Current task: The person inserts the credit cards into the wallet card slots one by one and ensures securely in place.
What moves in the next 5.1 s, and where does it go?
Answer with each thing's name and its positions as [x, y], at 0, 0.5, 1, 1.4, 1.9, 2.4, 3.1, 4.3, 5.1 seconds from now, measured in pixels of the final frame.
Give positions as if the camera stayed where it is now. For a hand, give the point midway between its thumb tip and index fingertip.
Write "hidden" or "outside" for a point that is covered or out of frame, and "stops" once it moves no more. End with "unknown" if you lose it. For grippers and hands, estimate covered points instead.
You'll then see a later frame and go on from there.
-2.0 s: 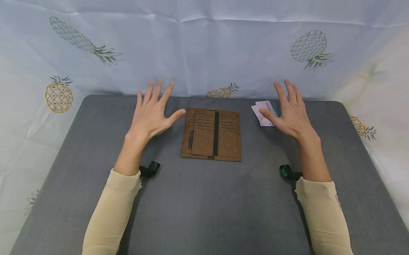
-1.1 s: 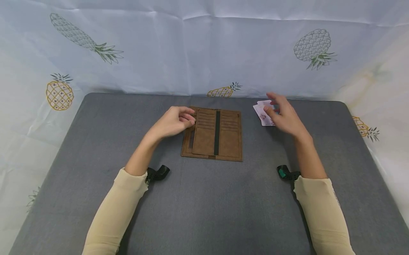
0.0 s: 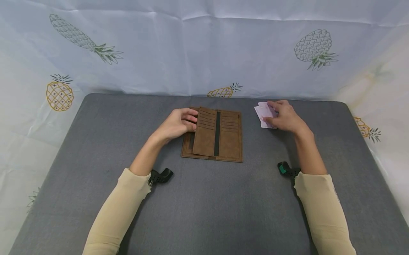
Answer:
pink floral card: [267, 115] [268, 115] [261, 115] [249, 114] [235, 118] [231, 119] [230, 120] [229, 128] [234, 129]
right hand: [269, 110] [270, 110] [267, 105] [256, 104] [244, 109] [238, 110] [238, 115] [238, 131] [270, 103]

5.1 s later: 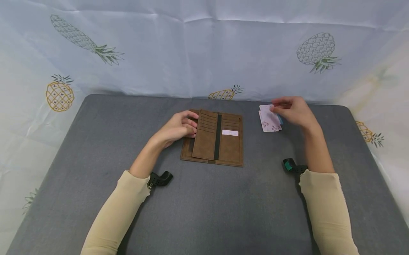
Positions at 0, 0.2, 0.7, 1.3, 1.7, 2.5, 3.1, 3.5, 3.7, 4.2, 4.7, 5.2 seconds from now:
brown leather wallet: [213, 137] [213, 138] [215, 138] [216, 138] [216, 139] [223, 139] stops
pink floral card: [269, 120] [269, 120] [272, 120] [269, 121] [255, 117] [227, 119] [224, 118] [222, 119] [221, 120] [220, 119] [220, 122] [219, 125]
left hand: [196, 124] [197, 124] [199, 124] [200, 125] [201, 126] [206, 128] [204, 127] [206, 127] stops
right hand: [271, 106] [274, 111] [271, 116] [275, 112] [263, 106] [236, 110] [233, 112] [231, 112] [229, 112] [228, 113] [228, 115] [227, 121]

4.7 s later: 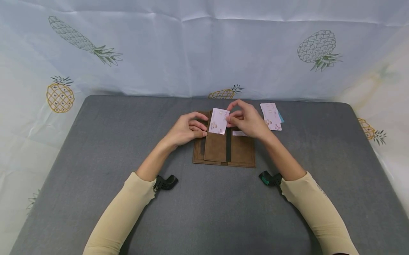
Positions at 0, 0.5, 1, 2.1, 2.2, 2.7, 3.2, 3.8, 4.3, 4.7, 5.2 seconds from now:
pink floral card: [219, 121] [218, 125] [217, 128] [216, 135] stops
left hand: [207, 127] [207, 127] [208, 127] [207, 128] [207, 128] [205, 126] [194, 122] [194, 119] [197, 121] stops
right hand: [228, 114] [226, 120] [225, 128] [222, 135] [222, 136] [223, 134] [230, 126] [259, 107] [276, 108] [277, 115] [282, 113]

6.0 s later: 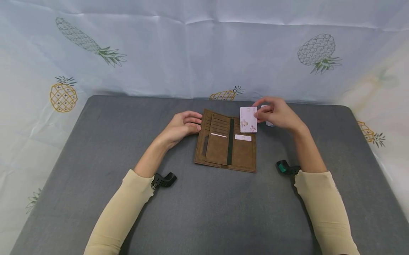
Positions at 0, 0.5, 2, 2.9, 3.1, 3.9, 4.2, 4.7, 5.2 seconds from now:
pink floral card: [249, 120] [243, 122] [244, 132] stops
pink floral card: [273, 115] [273, 115] [273, 115] [273, 115] [272, 116] [275, 117] [277, 116] [257, 114] [231, 117]
right hand: [256, 109] [251, 113] [250, 131] [273, 109] [274, 110] [278, 112] [280, 107] [262, 103] [239, 108]

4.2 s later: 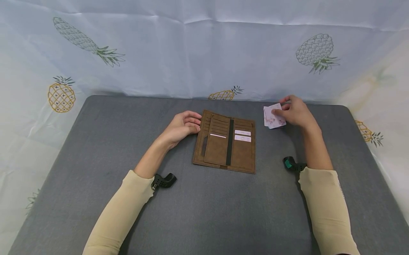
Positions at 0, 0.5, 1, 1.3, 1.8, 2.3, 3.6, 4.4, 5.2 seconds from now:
pink floral card: [275, 116] [255, 114] [230, 117] [226, 118] [222, 118] [221, 121] [220, 129] stops
right hand: [278, 106] [261, 103] [238, 108] [235, 109] [232, 112] [231, 118] [226, 130] [253, 111] [276, 114]

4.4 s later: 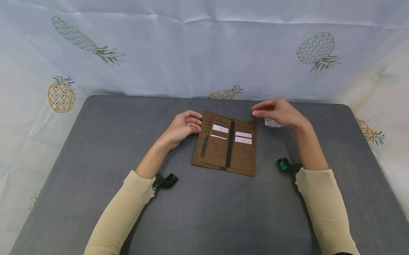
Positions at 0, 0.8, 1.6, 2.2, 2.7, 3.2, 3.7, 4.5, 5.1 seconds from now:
pink floral card: [272, 120] [274, 117] [268, 111] [238, 116] [228, 114] [225, 113] [225, 119] [223, 126] [222, 128]
right hand: [254, 111] [276, 114] [277, 101] [245, 105] [237, 105] [236, 106] [234, 115] [229, 127] [232, 124]

